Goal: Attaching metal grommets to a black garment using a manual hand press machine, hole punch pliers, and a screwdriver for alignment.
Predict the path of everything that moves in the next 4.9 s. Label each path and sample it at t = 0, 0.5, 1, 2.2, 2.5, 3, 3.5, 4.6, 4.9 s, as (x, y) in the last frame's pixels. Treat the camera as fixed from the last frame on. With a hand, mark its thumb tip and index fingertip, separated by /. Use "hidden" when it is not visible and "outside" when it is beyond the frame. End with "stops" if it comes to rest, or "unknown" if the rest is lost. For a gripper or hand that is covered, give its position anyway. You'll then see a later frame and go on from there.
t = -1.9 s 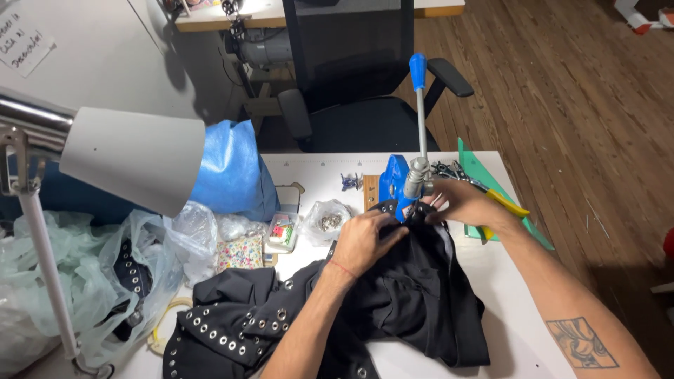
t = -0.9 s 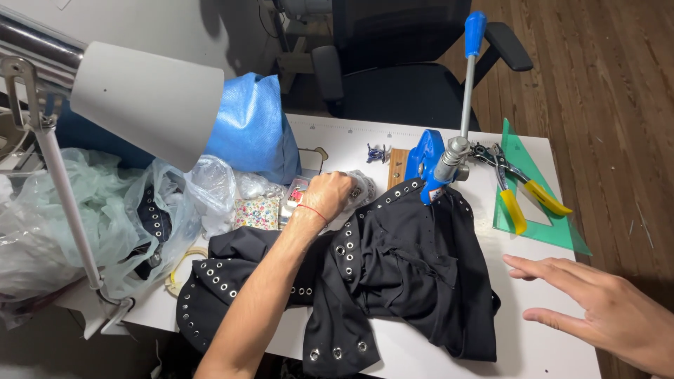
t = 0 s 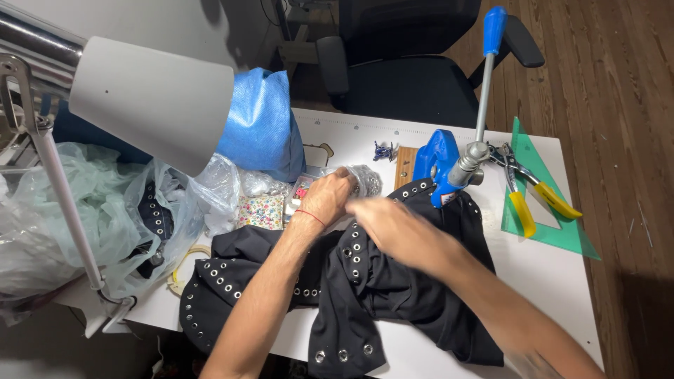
left hand: (349, 196)/(351, 190) (345, 200)/(341, 198) (343, 205)/(337, 195) (347, 201)/(343, 195) (347, 203)/(342, 197) (347, 206)/(342, 200) (349, 207)/(344, 199) stops
right hand: (357, 219)/(352, 217) (359, 189)/(361, 189) (350, 189)/(354, 190) (355, 188)/(357, 190) (353, 188)/(358, 191) (359, 191)/(363, 191) (355, 185)/(354, 174) (556, 280)/(555, 277) (561, 278)/(556, 271)

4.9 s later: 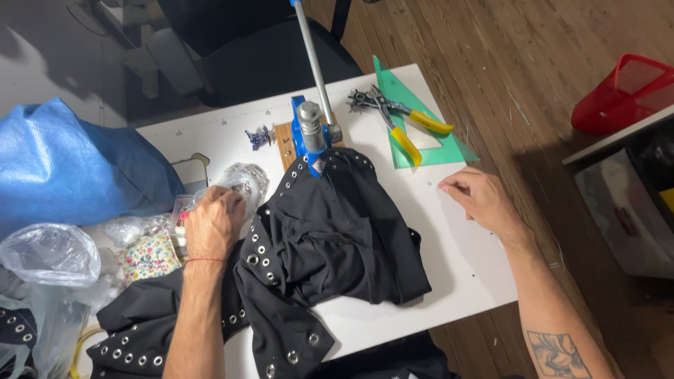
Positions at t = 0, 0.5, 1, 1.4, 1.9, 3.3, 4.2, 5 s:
left hand: (245, 204)/(240, 202) (239, 201)/(240, 199) (240, 212)/(231, 197) (240, 214)/(230, 211) (235, 215)/(233, 216) (227, 204)/(216, 190) (234, 203)/(222, 196) (203, 201)/(212, 198)
right hand: (447, 190)/(443, 186) (446, 191)/(442, 181) (251, 218)/(245, 223) (240, 203)/(234, 197) (240, 196)/(240, 196) (223, 194)/(225, 188) (442, 182)/(438, 185) (298, 234)/(295, 236)

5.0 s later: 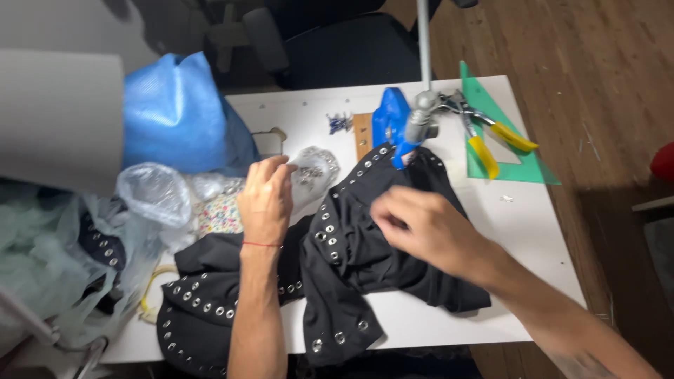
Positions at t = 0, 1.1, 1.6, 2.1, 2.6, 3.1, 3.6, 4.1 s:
left hand: (287, 172)/(295, 172) (299, 179)/(294, 174) (293, 177)/(295, 175) (296, 173)/(296, 174) (311, 178)/(309, 185) (320, 181)/(317, 189) (327, 180)/(321, 191) (334, 185)/(327, 193)
right hand: (378, 221)/(376, 221) (312, 174)/(312, 174) (308, 171)/(311, 178) (307, 175)/(301, 178) (495, 203)/(493, 195) (494, 232)/(498, 214) (505, 347)/(504, 329) (501, 324)/(502, 318)

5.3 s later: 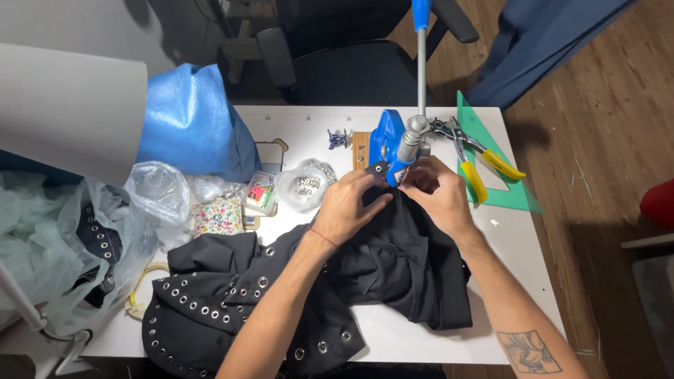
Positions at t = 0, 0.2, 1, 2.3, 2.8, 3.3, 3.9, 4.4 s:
blue-handled hand press lever: (421, 37) (421, 37) (421, 37) (445, 19) (485, 81) (479, 129) (462, 179) (431, 18)
left hand: (389, 197)/(384, 186) (387, 196)/(385, 185) (387, 199)/(390, 191) (384, 205)/(392, 192) (383, 205)/(391, 192) (381, 211)/(393, 193) (380, 214)/(391, 195) (381, 208)/(393, 190)
right hand: (398, 182)/(402, 174) (397, 184)/(408, 170) (399, 187)/(407, 181) outside outside/(492, 54) (553, 62)/(507, 128) (552, 253)/(504, 237) (433, 26)/(427, 19)

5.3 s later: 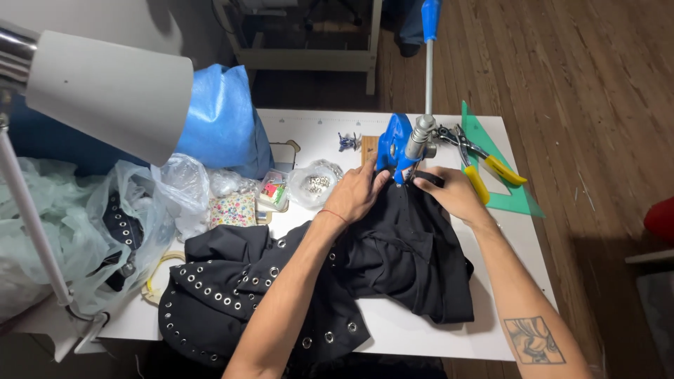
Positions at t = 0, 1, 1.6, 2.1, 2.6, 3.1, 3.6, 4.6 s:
black garment with grommets: (358, 265) (360, 272) (350, 274) (314, 268) (298, 269) (301, 277) (308, 276) (334, 292)
left hand: (390, 173)/(379, 156) (402, 253)/(394, 218) (335, 244)/(334, 241) (366, 315)/(358, 305) (362, 305)/(358, 299) (350, 267)/(353, 272) (383, 304)/(362, 282) (415, 271)/(412, 238)
right hand: (414, 177)/(420, 176) (441, 205)/(436, 217) (394, 312)/(392, 300) (364, 231)/(359, 230) (318, 191)/(316, 191) (326, 179)/(318, 185) (335, 191)/(317, 184) (382, 265)/(377, 237)

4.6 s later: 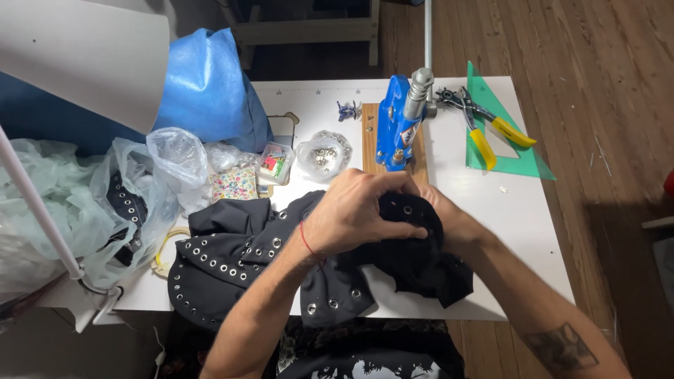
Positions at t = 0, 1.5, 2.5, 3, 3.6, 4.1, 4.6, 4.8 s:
black garment with grommets: (337, 258) (345, 252) (351, 226) (355, 227) stops
left hand: (417, 232)/(413, 200) (412, 201)/(400, 186) (389, 130)/(384, 124) (394, 160)/(393, 149) (390, 164)/(390, 150) (404, 155)/(394, 147) stops
right hand: (386, 231)/(380, 205) (416, 216)/(409, 180) (404, 148)/(421, 118) (405, 152)/(417, 134) (461, 145)/(465, 133) (509, 186)/(510, 184) (536, 198)/(545, 191) (555, 189)/(554, 198)

